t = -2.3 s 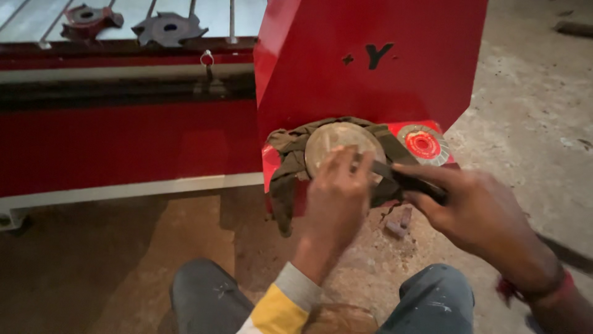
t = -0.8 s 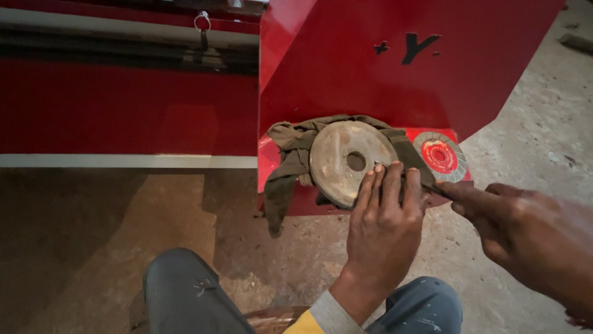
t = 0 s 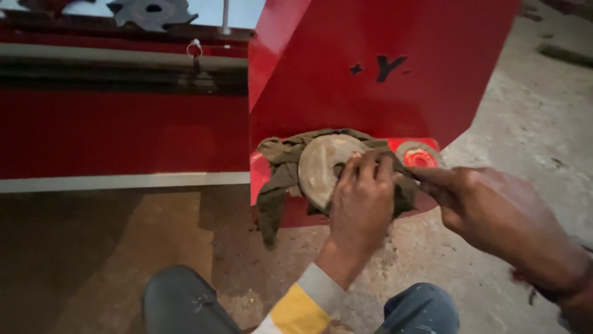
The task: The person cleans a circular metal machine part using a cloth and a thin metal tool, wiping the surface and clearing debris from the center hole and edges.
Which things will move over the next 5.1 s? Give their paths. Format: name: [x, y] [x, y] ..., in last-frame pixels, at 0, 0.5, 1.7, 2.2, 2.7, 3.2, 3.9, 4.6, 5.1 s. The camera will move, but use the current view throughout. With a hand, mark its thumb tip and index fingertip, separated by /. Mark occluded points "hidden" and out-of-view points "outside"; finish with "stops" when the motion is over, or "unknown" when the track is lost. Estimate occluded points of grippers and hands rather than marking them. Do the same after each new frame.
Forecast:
long flat dark metal chisel: [410, 173] [420, 176] [416, 172] [417, 167] [424, 178] [419, 179] [427, 272] [425, 283] [425, 257]
left hand: [395, 180]/[386, 166] [402, 179]/[391, 162] [398, 168]/[388, 151] [400, 165]/[387, 147] [406, 175]/[392, 155] [400, 177]/[390, 158] [417, 221]/[412, 199] [420, 229]/[405, 191] [389, 204]/[374, 174]
right hand: [442, 201]/[424, 179] [442, 200]/[425, 178] [430, 192]/[415, 165] [426, 185]/[415, 163] [437, 197]/[421, 170] [426, 197]/[415, 177] [433, 270]/[410, 261] [427, 274]/[404, 256] [413, 266]/[418, 229]

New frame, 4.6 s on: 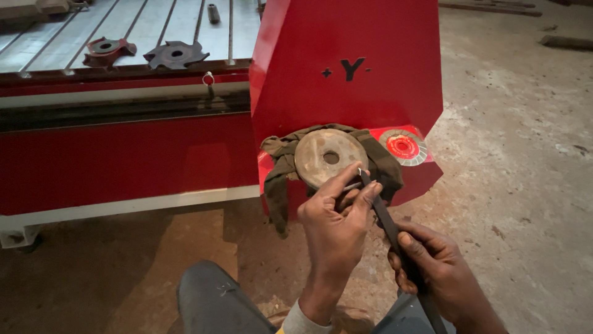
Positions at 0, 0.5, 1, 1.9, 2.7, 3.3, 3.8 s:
long flat dark metal chisel: [397, 239] [398, 221] [390, 178] [377, 175] [373, 164] [389, 191] [381, 172]
left hand: [373, 186]/[359, 159] [355, 175]/[341, 154] [348, 172]/[350, 143] [359, 179]/[341, 144] [365, 172]/[338, 136] [376, 194]/[347, 151] [372, 176]/[343, 139]
right hand: [406, 238]/[387, 228] [389, 231]/[388, 197] [391, 190]/[377, 164] [384, 190]/[370, 164] [380, 176]/[366, 153] [396, 201]/[377, 174] [388, 181]/[373, 156]

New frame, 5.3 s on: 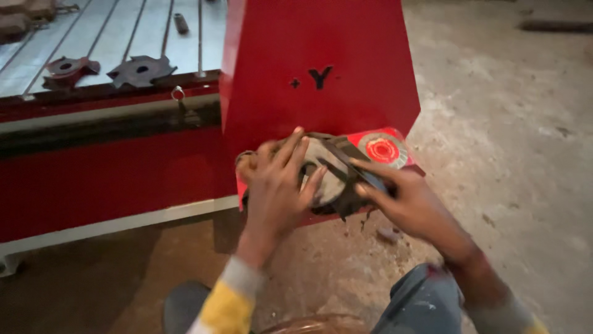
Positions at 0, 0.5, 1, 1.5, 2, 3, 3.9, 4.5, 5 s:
long flat dark metal chisel: [375, 183] [368, 306] [384, 313] [378, 312] [340, 324] outside outside [307, 313] [318, 300]
olive-brown cloth rag: [341, 153] [341, 153] [341, 153] [249, 180] [245, 209] [244, 214] [242, 209] [251, 199] [247, 197]
left hand: [327, 171]/[307, 139] [329, 240]/[335, 216] [258, 229]/[218, 214] [257, 229]/[246, 244] [236, 243]/[261, 251] [269, 253]/[271, 237] [259, 234]/[265, 236] [269, 230]/[274, 234] [263, 230]/[274, 230]
right hand: [360, 186]/[351, 158] [384, 290]/[346, 267] [393, 297]/[365, 286] [385, 293]/[359, 268] [344, 303]/[316, 282] [314, 298]/[292, 282] [303, 305]/[286, 294] [303, 304]/[293, 306] [303, 299]/[303, 281]

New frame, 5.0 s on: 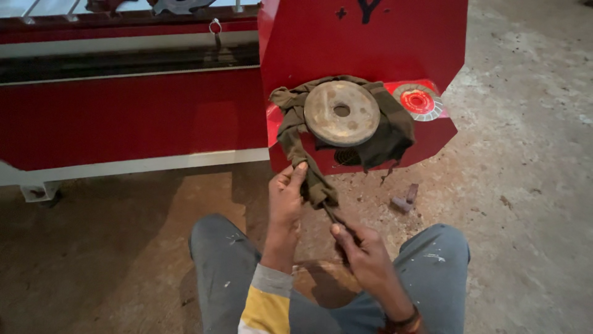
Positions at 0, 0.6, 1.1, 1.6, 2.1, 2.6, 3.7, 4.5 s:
long flat dark metal chisel: [347, 230] [350, 247] [348, 226] [353, 241] [363, 241] [364, 242] [373, 230] [374, 222]
left hand: [301, 164]/[310, 166] [316, 167]/[317, 173] [309, 168]/[310, 181] [301, 164]/[306, 167] [279, 171]/[273, 149] [336, 176]/[344, 169] [347, 172]/[346, 159] [336, 166]/[345, 169]
right hand: [334, 226]/[333, 214] [345, 224]/[333, 235] [343, 226]/[346, 203] [349, 228]/[337, 223] [359, 222]/[341, 217] [368, 221]/[338, 223] [377, 223]/[362, 216] [378, 223]/[369, 212]

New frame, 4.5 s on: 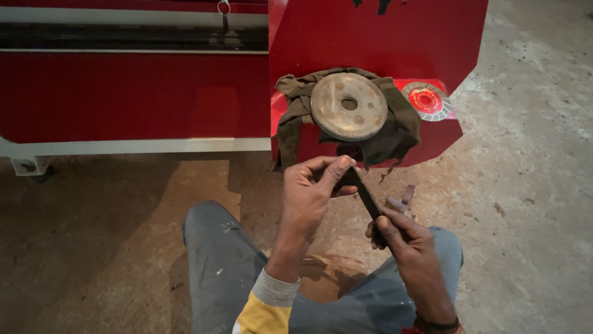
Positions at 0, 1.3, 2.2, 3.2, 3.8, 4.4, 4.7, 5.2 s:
long flat dark metal chisel: [378, 219] [379, 227] [379, 238] [384, 221] [386, 219] [386, 219] [399, 212] [456, 142]
left hand: [345, 159]/[354, 163] [340, 162]/[349, 170] [352, 173]/[356, 168] [351, 172]/[355, 163] [355, 175]/[357, 163] [355, 173]/[358, 163] [364, 161]/[368, 153] [351, 127]/[352, 115]
right hand: [381, 220]/[371, 208] [383, 223]/[369, 215] [387, 224]/[358, 226] [390, 221]/[379, 210] [391, 221]/[382, 207] [393, 223]/[385, 206] [409, 210]/[391, 210] [429, 144]/[430, 124]

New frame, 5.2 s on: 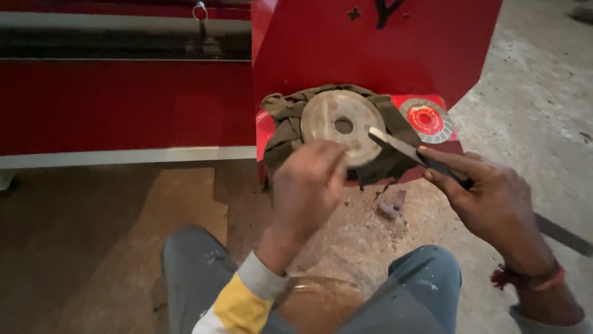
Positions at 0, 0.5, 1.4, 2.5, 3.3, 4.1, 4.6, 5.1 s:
long flat dark metal chisel: [456, 176] [407, 153] [459, 152] [491, 165] [498, 176] [499, 182] [509, 183] [485, 151]
left hand: [342, 161]/[344, 146] [385, 167]/[379, 131] [376, 154]/[368, 123] [373, 138]/[376, 111] [376, 156]/[381, 117] [385, 150]/[391, 122] [379, 150]/[385, 121] [397, 233]/[399, 218]
right hand: [427, 177]/[427, 153] [415, 166]/[401, 148] [427, 158]/[399, 138] [407, 155]/[391, 118] [406, 161]/[385, 119] [420, 168]/[399, 130] [409, 167]/[394, 127] [394, 129]/[381, 107]

